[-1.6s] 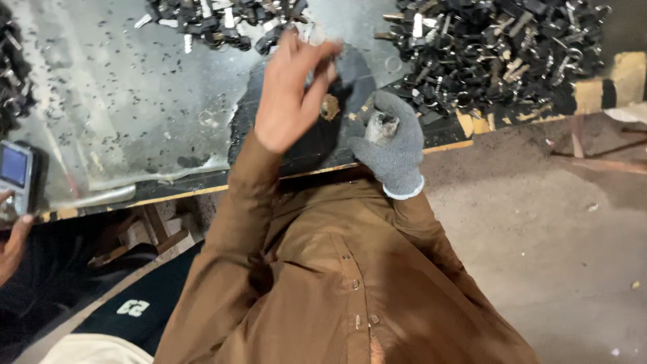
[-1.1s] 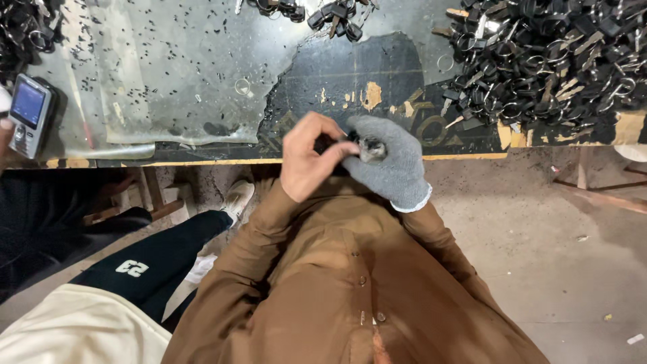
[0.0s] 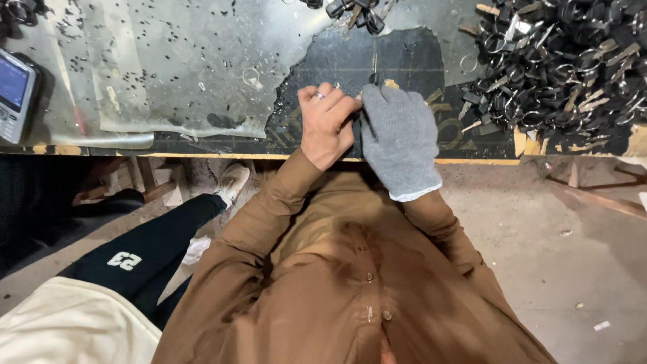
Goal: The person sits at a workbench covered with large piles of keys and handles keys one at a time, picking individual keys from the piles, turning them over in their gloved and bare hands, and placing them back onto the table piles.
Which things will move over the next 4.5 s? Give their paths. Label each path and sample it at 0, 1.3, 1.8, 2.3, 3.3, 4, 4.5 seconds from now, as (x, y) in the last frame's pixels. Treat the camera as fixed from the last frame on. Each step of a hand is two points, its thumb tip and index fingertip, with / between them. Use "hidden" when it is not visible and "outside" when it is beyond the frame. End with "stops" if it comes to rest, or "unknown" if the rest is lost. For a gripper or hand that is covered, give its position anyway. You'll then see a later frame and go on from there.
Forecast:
tape-wrapped trimming knife: hidden (409, 109) (383, 120) hidden hidden hidden (451, 125)
black-headed keys on a ring: (371, 85) (363, 134) (376, 70) (378, 68) (367, 59) (358, 70) hidden
left hand: (348, 112)/(359, 104) (369, 146)/(363, 126) (361, 92)/(366, 76) (350, 100)/(362, 89) (353, 88)/(364, 71) (346, 106)/(343, 74) (391, 31)/outside
right hand: (368, 117)/(369, 101) (380, 123)/(402, 73) (382, 123)/(392, 88) (369, 105)/(368, 87) (360, 98)/(361, 56) (356, 108)/(349, 82) (430, 140)/(469, 92)

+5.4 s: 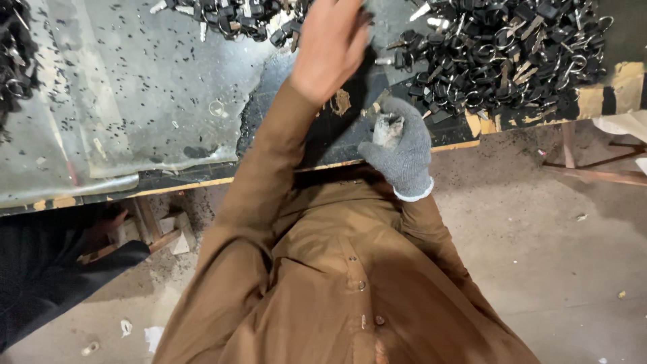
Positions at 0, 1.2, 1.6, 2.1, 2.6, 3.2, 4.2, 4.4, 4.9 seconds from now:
tape-wrapped trimming knife: (387, 129) hidden hidden hidden hidden (336, 143) (337, 115) (338, 109) hidden
black-headed keys on a ring: hidden (328, 90) (325, 90) (318, 95) (296, 101) (311, 141) (320, 92) stops
left hand: (345, 44)/(349, 21) (311, 119)/(314, 107) (313, 117)/(314, 107) (307, 123)/(290, 92) (289, 126)/(280, 102) (318, 152)/(309, 138) (311, 119)/(318, 110) (313, 110)/(309, 95) (316, 112)/(316, 101)
right hand: (362, 146)/(388, 105) (325, 118)/(318, 101) (320, 114)/(320, 104) (323, 126)/(320, 109) (311, 137)/(308, 117) (319, 155)/(324, 112) (326, 119)/(324, 100) (329, 113)/(329, 92) (331, 118)/(329, 97)

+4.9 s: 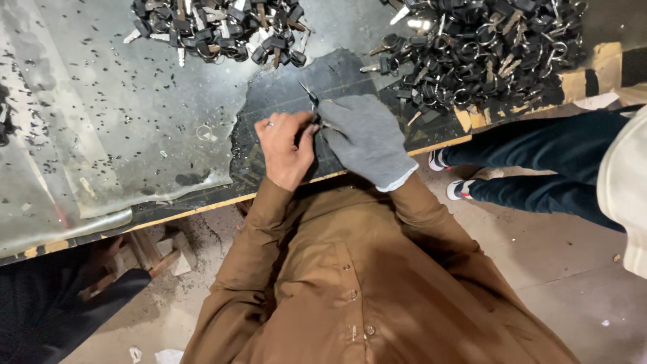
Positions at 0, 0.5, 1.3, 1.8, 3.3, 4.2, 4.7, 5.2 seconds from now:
tape-wrapped trimming knife: hidden hidden hidden (373, 139) (333, 131) (339, 145) (343, 154) (354, 116)
black-headed keys on a ring: (314, 105) (316, 102) (310, 110) (308, 161) hidden hidden hidden hidden
black-headed keys on a ring: hidden hidden hidden hidden (314, 110) (302, 104) (314, 165) (319, 136)
left hand: (311, 126)/(310, 116) (312, 128)/(314, 117) (301, 139)/(289, 112) (298, 152)/(291, 118) (307, 133)/(304, 125) (300, 134)/(302, 121) (326, 174)/(312, 158) (324, 146)/(316, 128)
right hand: (328, 132)/(324, 112) (325, 130)/(321, 116) (322, 150)/(322, 136) (381, 128)/(371, 99) (326, 137)/(328, 120) (308, 132)/(310, 123) (322, 165)/(331, 119) (326, 125)/(339, 73)

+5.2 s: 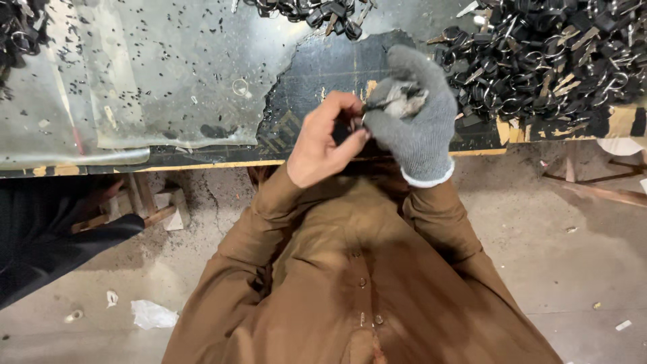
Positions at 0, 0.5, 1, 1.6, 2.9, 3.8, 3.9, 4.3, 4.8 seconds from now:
tape-wrapped trimming knife: (401, 103) (364, 115) (355, 103) hidden (422, 133) (363, 107) (364, 107) (366, 107) (364, 118)
black-headed keys on a ring: (359, 116) (338, 84) (337, 80) (333, 69) hidden hidden hidden hidden hidden
black-headed keys on a ring: hidden hidden hidden hidden (372, 65) (355, 86) (352, 82) (351, 83) (347, 77)
left hand: (360, 128)/(357, 108) (333, 105)/(332, 95) (328, 101)/(327, 87) (323, 94)/(312, 63) (363, 69)/(373, 36) (340, 108)/(346, 98) (337, 109)/(347, 99) (343, 102)/(346, 93) (338, 98)/(342, 83)
right hand: (369, 107)/(399, 54) (356, 118)/(361, 96) (344, 106)/(345, 86) (344, 104)/(343, 79) (393, 141)/(424, 109) (358, 113)/(361, 90) (357, 113)/(357, 92) (357, 112)/(361, 94) (355, 105)/(354, 92)

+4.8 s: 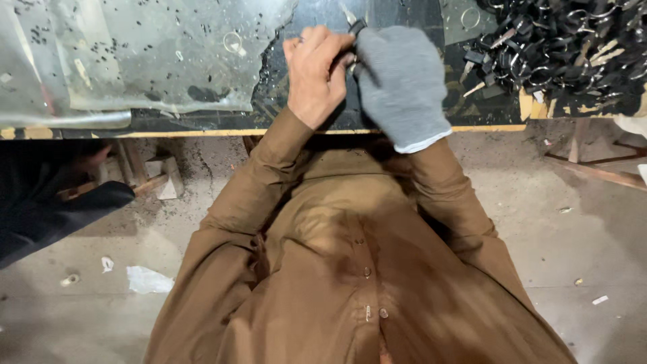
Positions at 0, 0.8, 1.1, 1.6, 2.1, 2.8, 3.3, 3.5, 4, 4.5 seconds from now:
tape-wrapped trimming knife: (374, 82) (369, 104) (389, 103) (420, 102) (448, 101) (398, 106) (393, 144) (410, 123) (378, 83) (380, 80)
black-headed keys on a ring: (356, 32) (342, 48) (335, 55) (337, 60) hidden hidden hidden hidden hidden hidden
black-headed keys on a ring: hidden hidden hidden hidden hidden (357, 110) (368, 119) (372, 122) (362, 62) (364, 54)
left hand: (345, 58)/(350, 39) (322, 75)/(324, 54) (330, 86)/(319, 58) (334, 95)/(323, 61) outside (359, 125)/(365, 110) (315, 130)/(325, 115) (366, 131)/(385, 117) (348, 85)/(355, 71) (345, 75)/(348, 58)
right hand: (364, 67)/(365, 50) (359, 107)/(361, 84) (344, 97)/(343, 72) (358, 97)/(357, 74) (424, 115)/(443, 79) (373, 108)/(395, 80) (366, 152)/(384, 127) (376, 114)/(393, 93) (373, 97)/(382, 68) (367, 86)/(379, 58)

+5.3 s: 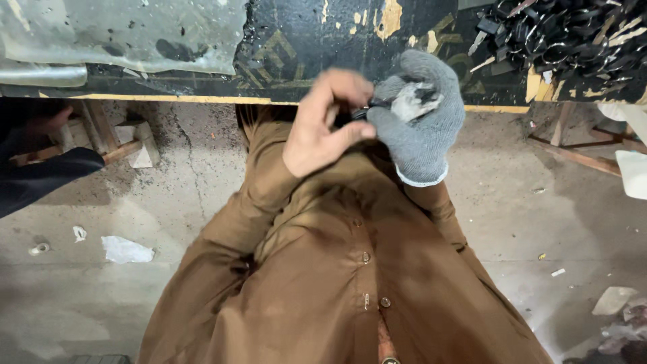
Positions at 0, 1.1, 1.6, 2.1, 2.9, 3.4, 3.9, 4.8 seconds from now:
tape-wrapped trimming knife: (412, 102) hidden hidden (361, 57) (394, 82) (414, 98) (434, 98) (380, 59)
black-headed keys on a ring: (362, 109) (355, 5) outside (358, 10) (347, 9) (347, 51) hidden hidden
left hand: (373, 129)/(365, 99) (338, 38)/(345, 28) (342, 37)/(346, 25) (336, 43)/outside (324, 66)/(325, 29) (326, 59)/(328, 6) (433, 1)/outside (341, 46)/(349, 31)
right hand: (371, 112)/(407, 60) (365, 49)/(365, 17) (358, 43)/(360, 24) (360, 68)/(364, 40) (340, 63)/(337, 29) (434, 86)/(436, 50) (413, 107)/(457, 56) (371, 66)/(384, 30)

